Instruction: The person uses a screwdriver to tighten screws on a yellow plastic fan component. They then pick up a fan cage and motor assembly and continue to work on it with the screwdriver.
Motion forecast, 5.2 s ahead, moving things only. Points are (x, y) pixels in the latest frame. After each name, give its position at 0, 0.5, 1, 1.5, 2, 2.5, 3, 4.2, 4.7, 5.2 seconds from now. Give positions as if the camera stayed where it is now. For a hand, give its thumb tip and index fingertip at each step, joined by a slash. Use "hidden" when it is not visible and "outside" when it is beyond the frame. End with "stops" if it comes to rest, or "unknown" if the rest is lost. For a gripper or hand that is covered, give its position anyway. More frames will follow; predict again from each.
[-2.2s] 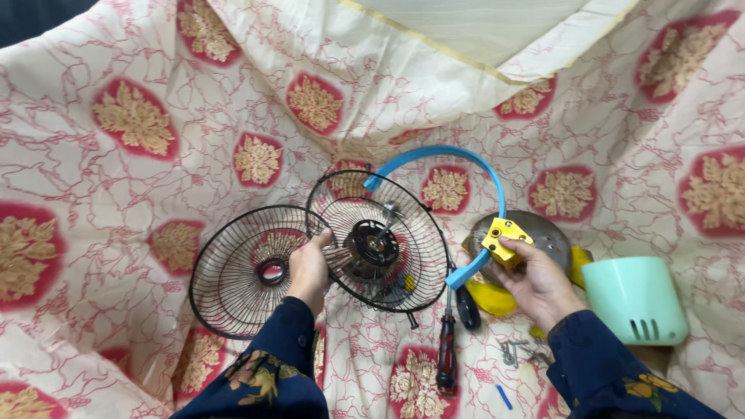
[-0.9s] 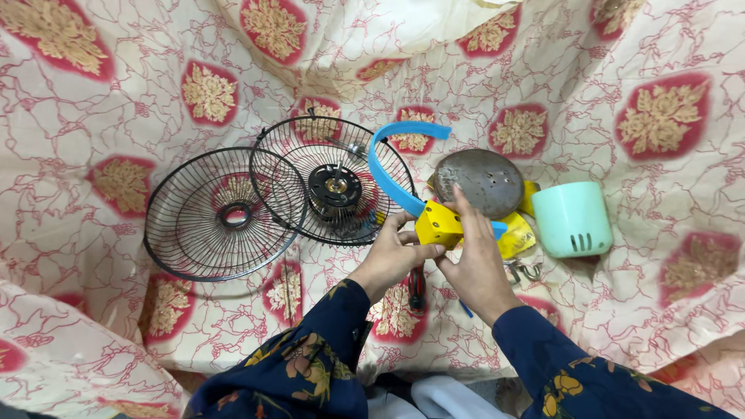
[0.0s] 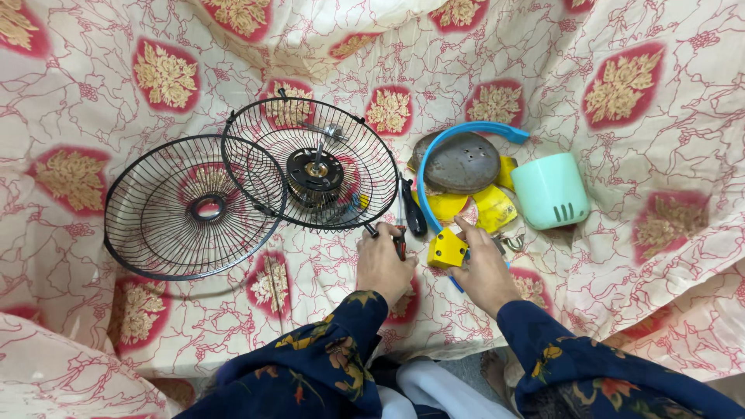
red and black screwdriver: (398, 242) (447, 235) (496, 197) (512, 208) (498, 205) (486, 207) (485, 211) (471, 209) stops
left hand: (412, 262)/(393, 236) (444, 272)/(433, 247) (439, 262)/(420, 224) (450, 256)/(430, 239) (449, 256)/(431, 239) (449, 255)/(430, 237) (450, 255)/(428, 241) (458, 263)/(435, 221) stops
right hand: (450, 271)/(458, 216) (431, 246)/(437, 240) (496, 218)/(501, 196) (479, 203)/(500, 176) (464, 192)/(488, 169) (456, 201)/(456, 180) (460, 200)/(467, 183) (460, 210)/(452, 203) (443, 198)/(460, 190) (456, 210)/(443, 209)

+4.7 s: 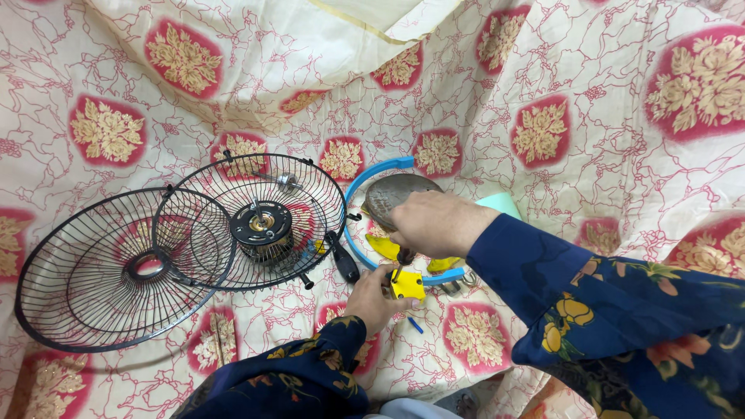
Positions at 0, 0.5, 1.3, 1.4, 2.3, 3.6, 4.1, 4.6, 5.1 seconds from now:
right hand: (396, 243)/(412, 235) (409, 254)/(397, 253) (403, 249)/(383, 238) (390, 266)/(386, 228) (403, 237)/(405, 222) (415, 247)/(395, 227) (414, 242)/(406, 229) (415, 239)/(409, 224) (405, 241)/(392, 227)

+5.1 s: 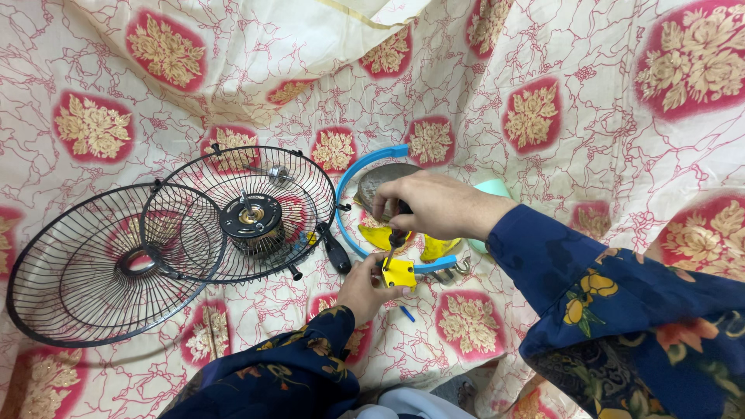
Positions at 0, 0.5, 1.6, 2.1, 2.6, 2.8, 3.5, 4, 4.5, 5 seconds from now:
right hand: (395, 229)/(382, 215) (398, 226)/(403, 213) (405, 228)/(398, 213) (400, 222)/(399, 214) (396, 218)/(413, 212) (406, 236)/(384, 216) (390, 248)/(378, 209) (394, 244)/(371, 226) (400, 235)/(385, 214) (403, 237)/(391, 220)

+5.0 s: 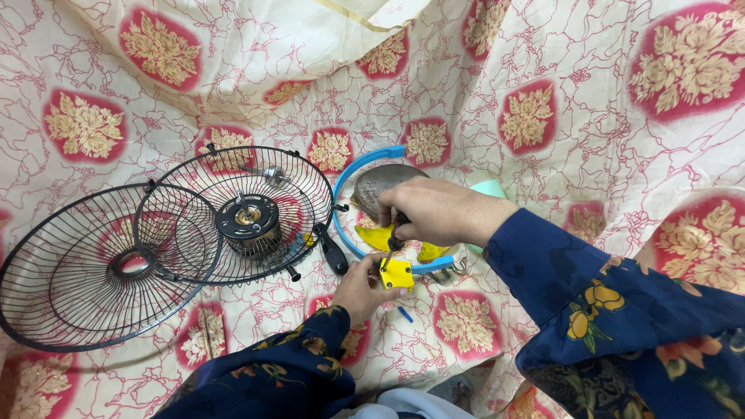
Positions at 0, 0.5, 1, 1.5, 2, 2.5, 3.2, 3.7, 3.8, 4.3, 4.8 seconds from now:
right hand: (401, 239)/(388, 222) (393, 237)/(387, 221) (395, 227)/(398, 215) (393, 220)/(401, 211) (394, 224)/(415, 213) (387, 237)/(397, 205) (401, 225)/(407, 215) (387, 212)/(407, 204) (400, 223)/(401, 215) (395, 220)/(407, 212) (395, 218)/(421, 211)

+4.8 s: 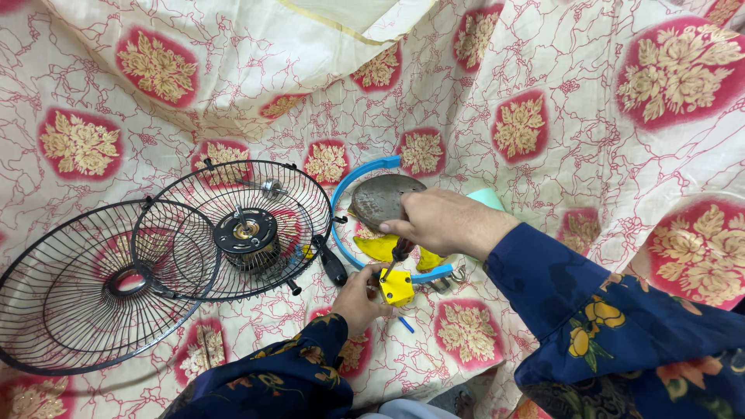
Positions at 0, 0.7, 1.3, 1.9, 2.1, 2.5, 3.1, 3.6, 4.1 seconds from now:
right hand: (392, 231)/(418, 223) (397, 241)/(396, 228) (405, 246)/(389, 227) (391, 256)/(374, 217) (403, 239)/(409, 227) (386, 241)/(401, 209) (393, 233)/(408, 223) (390, 232)/(405, 219) (397, 230)/(412, 221)

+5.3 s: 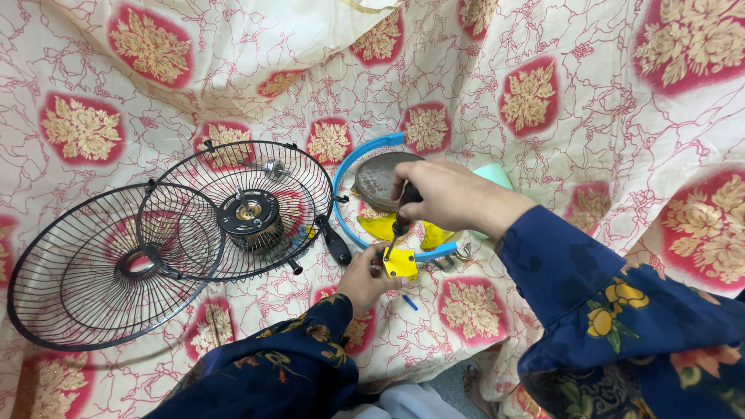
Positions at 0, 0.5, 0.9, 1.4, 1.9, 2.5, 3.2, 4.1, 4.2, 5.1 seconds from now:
red and black screwdriver: (402, 223) (399, 224) (403, 222) (404, 223) (401, 226) (407, 220) (400, 216) (438, 253) (431, 255) (406, 238)
left hand: (404, 285)/(386, 245) (406, 285)/(386, 244) (405, 284)/(387, 244) (405, 284)/(386, 244) (406, 283)/(388, 244) (407, 282)/(389, 244) (406, 285)/(388, 243) (385, 259)/(383, 256) stops
right hand: (406, 217)/(402, 196) (399, 217)/(394, 204) (391, 200)/(408, 195) (385, 202)/(412, 191) (386, 215)/(410, 191) (401, 200)/(413, 195) (406, 217)/(386, 199) (462, 254)/(457, 259) (451, 257)/(445, 261) (395, 261)/(409, 252)

